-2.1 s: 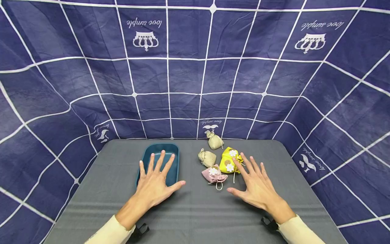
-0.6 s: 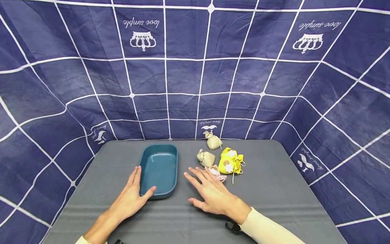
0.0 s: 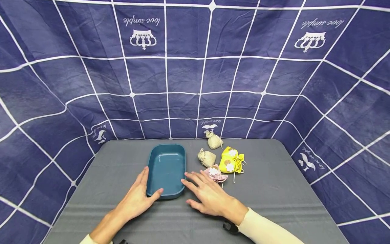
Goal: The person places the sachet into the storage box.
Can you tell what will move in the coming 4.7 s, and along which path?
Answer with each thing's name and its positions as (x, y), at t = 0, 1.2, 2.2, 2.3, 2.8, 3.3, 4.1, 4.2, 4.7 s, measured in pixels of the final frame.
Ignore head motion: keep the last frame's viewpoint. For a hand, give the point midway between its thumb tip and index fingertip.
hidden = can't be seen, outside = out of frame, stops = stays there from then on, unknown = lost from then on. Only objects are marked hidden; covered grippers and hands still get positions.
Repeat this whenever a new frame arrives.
teal storage box: (166, 171) (184, 173) stops
left hand: (150, 180) (169, 183) stops
right hand: (181, 193) (199, 194) (206, 168) (207, 165) (203, 156) (200, 158) (203, 160) (204, 159) (204, 152)

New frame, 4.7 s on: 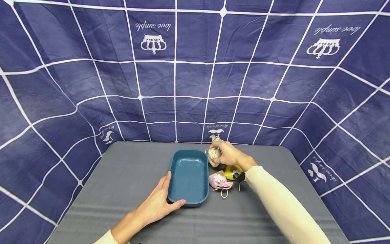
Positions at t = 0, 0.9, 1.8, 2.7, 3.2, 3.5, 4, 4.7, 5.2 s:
beige sachet: (214, 156) (200, 153) (184, 164) stops
pink sachet: (219, 180) (219, 180) (219, 180) (219, 180) (219, 180) (219, 180) (222, 188) stops
right hand: (210, 157) (195, 153) (178, 159) (200, 162) (213, 172) (216, 179) (218, 189) (220, 193) (220, 193)

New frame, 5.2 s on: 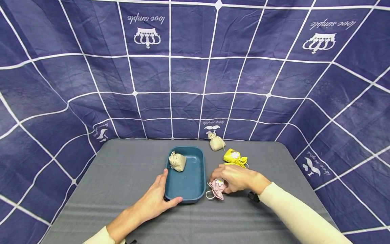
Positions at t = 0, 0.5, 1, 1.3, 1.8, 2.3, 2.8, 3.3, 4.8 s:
pink sachet: (218, 186) (218, 181) (217, 170) (216, 164) (209, 160) (199, 156) (193, 154) (192, 154) (192, 162)
right hand: (216, 190) (215, 186) (214, 174) (212, 168) (202, 157) (193, 155) (187, 154) (186, 154) (220, 162)

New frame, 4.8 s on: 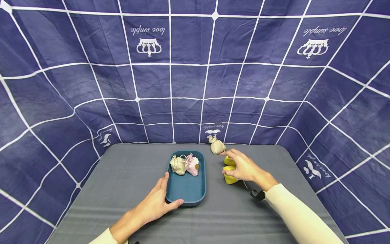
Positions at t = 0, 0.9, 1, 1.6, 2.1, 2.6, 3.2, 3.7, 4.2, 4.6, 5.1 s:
yellow sachet: (231, 176) (233, 175) (233, 175) (231, 175) (231, 174) (232, 170) (228, 167) (220, 165) (210, 165) (200, 165) (188, 168)
right hand: (220, 165) (229, 177) (229, 177) (229, 177) (230, 177) (230, 173) (226, 169) (218, 167) (208, 167) (197, 168) (184, 169)

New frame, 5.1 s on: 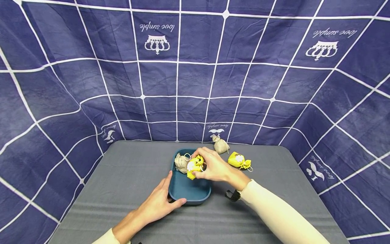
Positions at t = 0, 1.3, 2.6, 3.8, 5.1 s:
yellow sachet: (194, 167) (179, 176) stops
right hand: (190, 168) (173, 174) (204, 162) (235, 161) (235, 160)

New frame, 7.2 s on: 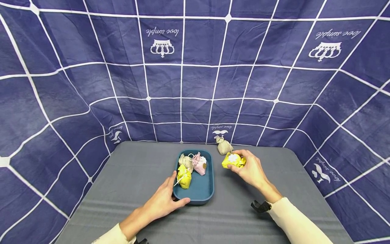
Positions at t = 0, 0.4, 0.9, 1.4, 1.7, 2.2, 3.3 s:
yellow sachet: (233, 161) (228, 162) (222, 163) (211, 164) (205, 165) (202, 168) (199, 177)
right hand: (230, 161) (225, 163) (217, 164) (207, 162) (203, 163) (199, 166) (200, 170)

